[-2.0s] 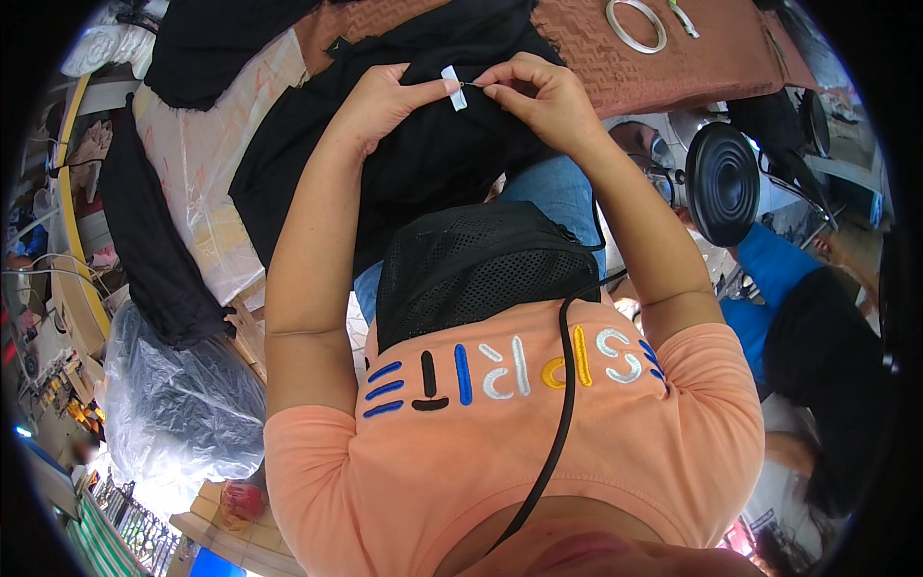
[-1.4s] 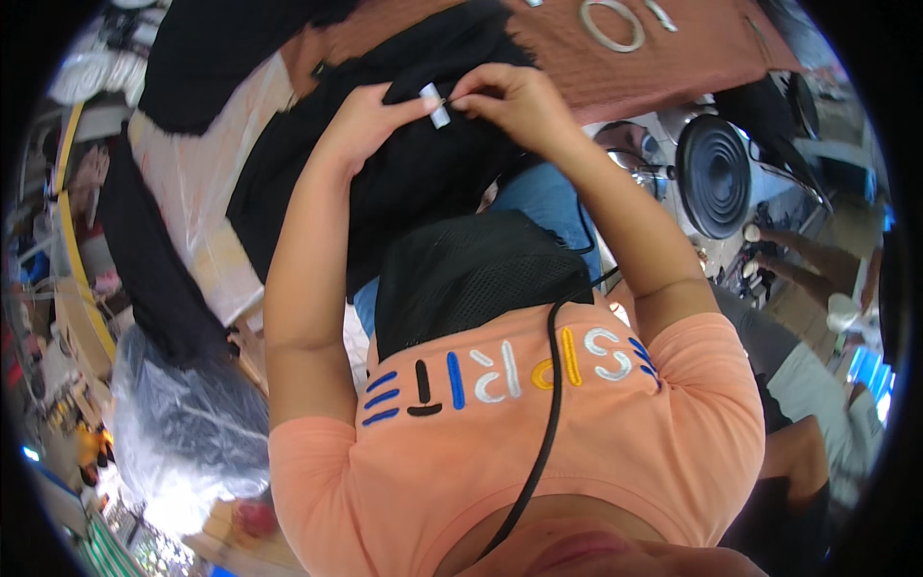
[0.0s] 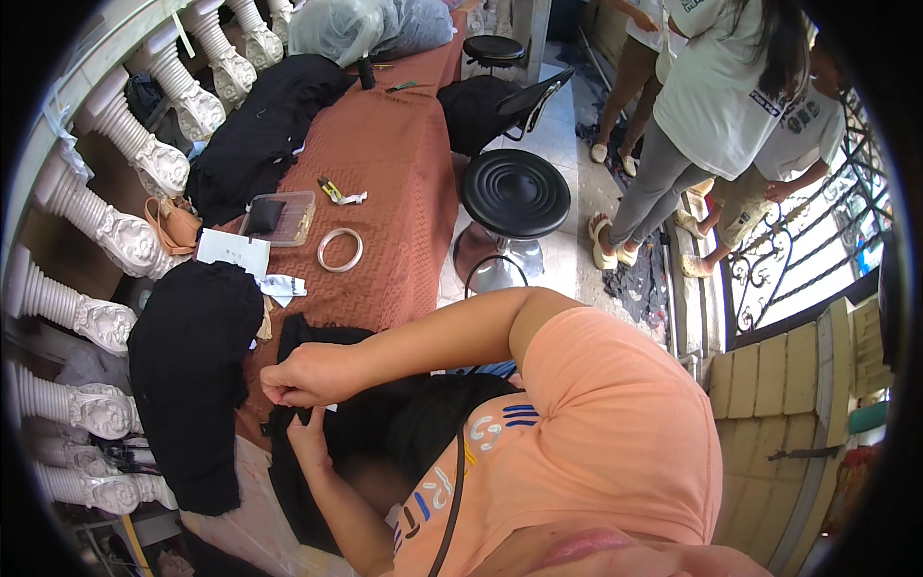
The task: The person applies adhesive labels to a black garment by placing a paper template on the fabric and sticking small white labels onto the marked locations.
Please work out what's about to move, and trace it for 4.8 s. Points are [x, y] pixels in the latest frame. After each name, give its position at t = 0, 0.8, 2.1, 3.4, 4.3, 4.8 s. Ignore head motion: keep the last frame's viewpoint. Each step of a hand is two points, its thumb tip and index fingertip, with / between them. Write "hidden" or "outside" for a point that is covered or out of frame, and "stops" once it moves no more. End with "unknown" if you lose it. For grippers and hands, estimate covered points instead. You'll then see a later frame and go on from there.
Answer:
right hand: [290, 405]/[283, 397] [246, 405]/[239, 397] [260, 438]/[252, 434] [258, 443]/[250, 435] [261, 441]/[250, 430] [261, 437]/[253, 428]

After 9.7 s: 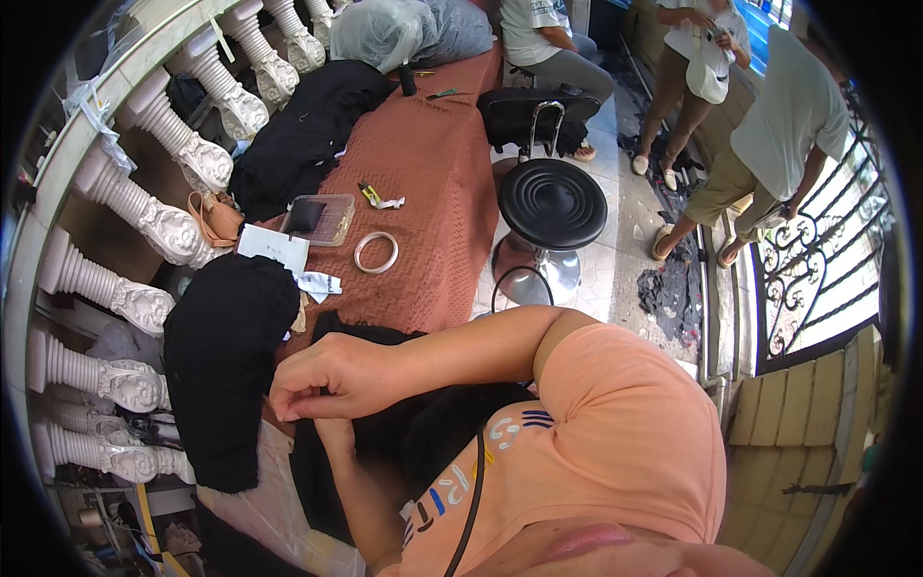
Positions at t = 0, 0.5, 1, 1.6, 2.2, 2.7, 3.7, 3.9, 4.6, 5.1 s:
sewing needle with thread: hidden hidden [300, 437] hidden hidden [359, 379] [358, 383] [358, 383] hidden hidden
left hand: [344, 392]/[328, 383] [345, 388]/[321, 372] [348, 394]/[340, 388] [346, 392]/[337, 383] [353, 390]/[350, 394] [354, 389]/[352, 389] [354, 390]/[351, 390] [354, 392]/[353, 390] [355, 386]/[349, 387] [353, 388]/[341, 393]

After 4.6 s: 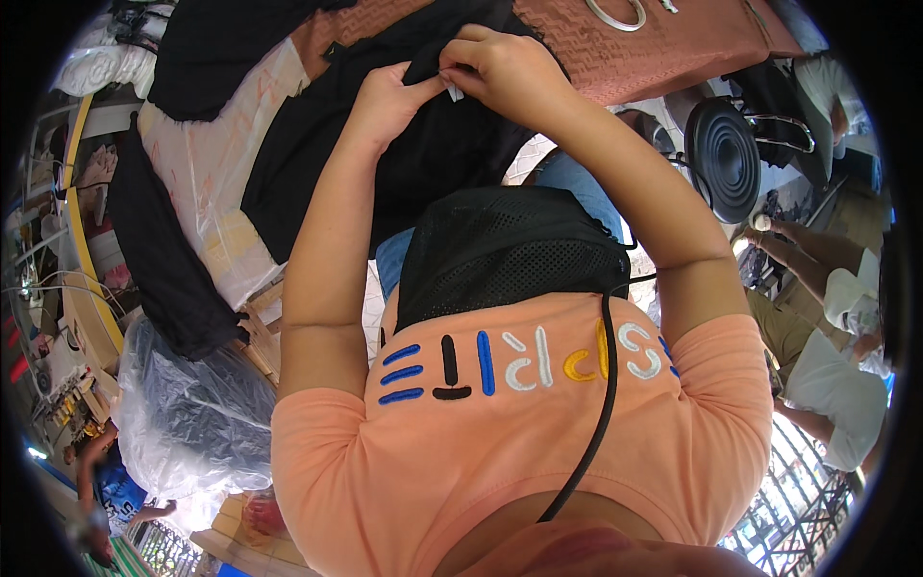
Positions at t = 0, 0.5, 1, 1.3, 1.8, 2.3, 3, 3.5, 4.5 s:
sewing needle with thread: hidden hidden hidden [465, 85] [452, 103] hidden hidden hidden hidden
left hand: [454, 81]/[433, 75] [447, 80]/[415, 74] [458, 81]/[433, 75] [450, 82]/[410, 72] [449, 81]/[415, 70] [452, 81]/[439, 78] [448, 80]/[426, 79] [453, 83]/[433, 84] [461, 84]/[420, 73]
right hand: [449, 75]/[448, 63] [480, 5]/[482, 9] [505, 28]/[505, 23] [483, 81]/[481, 76] [469, 97]/[465, 89] [510, 79]/[502, 76] outside outside outside

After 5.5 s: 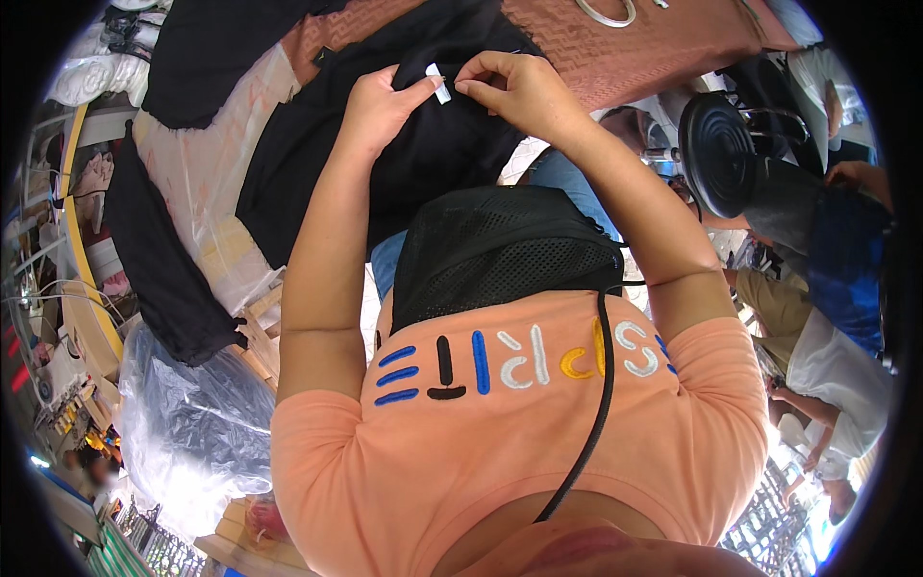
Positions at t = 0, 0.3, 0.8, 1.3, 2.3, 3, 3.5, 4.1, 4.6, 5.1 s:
black garment: [412, 150] [407, 152] [421, 150] [424, 141] [432, 137] [426, 136] [429, 136] [406, 145] [416, 144] [408, 149]
left hand: [438, 83]/[402, 77] [428, 81]/[407, 79] [423, 85]/[414, 83] [425, 82]/[418, 83] [428, 82]/[422, 80] [424, 83]/[417, 81] [428, 83]/[419, 83] [438, 84]/[419, 82] [447, 82]/[433, 82] [448, 83]/[414, 80]
right hand: [465, 88]/[465, 83] [446, 96]/[449, 92] [439, 100]/[448, 96] [442, 97]/[441, 99] [449, 75]/[442, 83] [538, 21]/[537, 17] outside [459, 194]/[456, 187] [450, 321]/[422, 303] [475, 93]/[470, 87]

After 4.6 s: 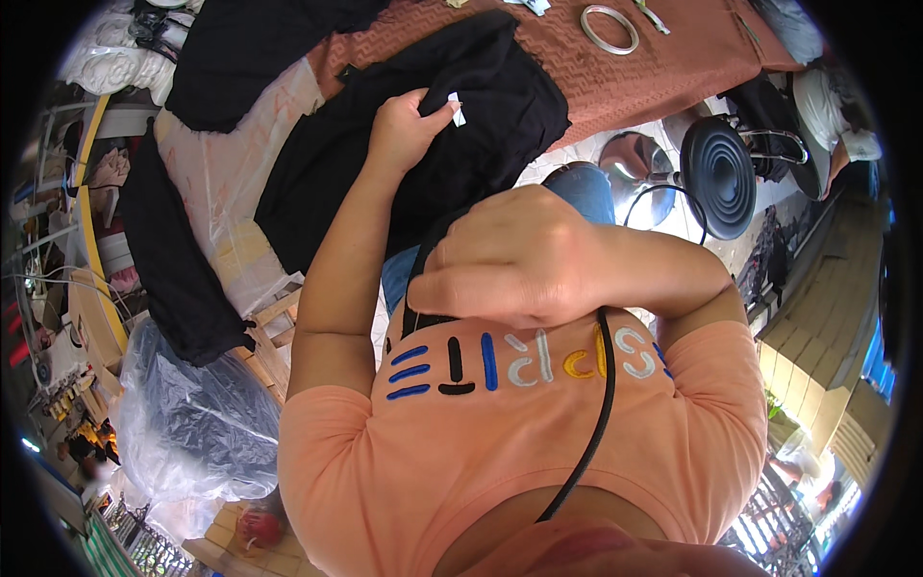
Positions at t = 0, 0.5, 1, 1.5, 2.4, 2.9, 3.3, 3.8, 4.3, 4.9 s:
sewing needle with thread: hidden [470, 108] [463, 108] [491, 78] [464, 110] [464, 111] [463, 111] [460, 110] [460, 113] [459, 128]
left hand: [460, 107]/[447, 106] [461, 108]/[428, 103] [454, 108]/[415, 101] [448, 108]/[413, 102] [443, 111]/[433, 111] stops
right hand: [460, 321]/[436, 302] [486, 118]/[481, 112] [484, 117]/[475, 110] [504, 92]/[498, 84] [482, 124]/[473, 115] [482, 124]/[473, 114] [484, 124]/[474, 114] [482, 124]/[472, 114] [476, 121]/[466, 114] [464, 137]/[469, 134]

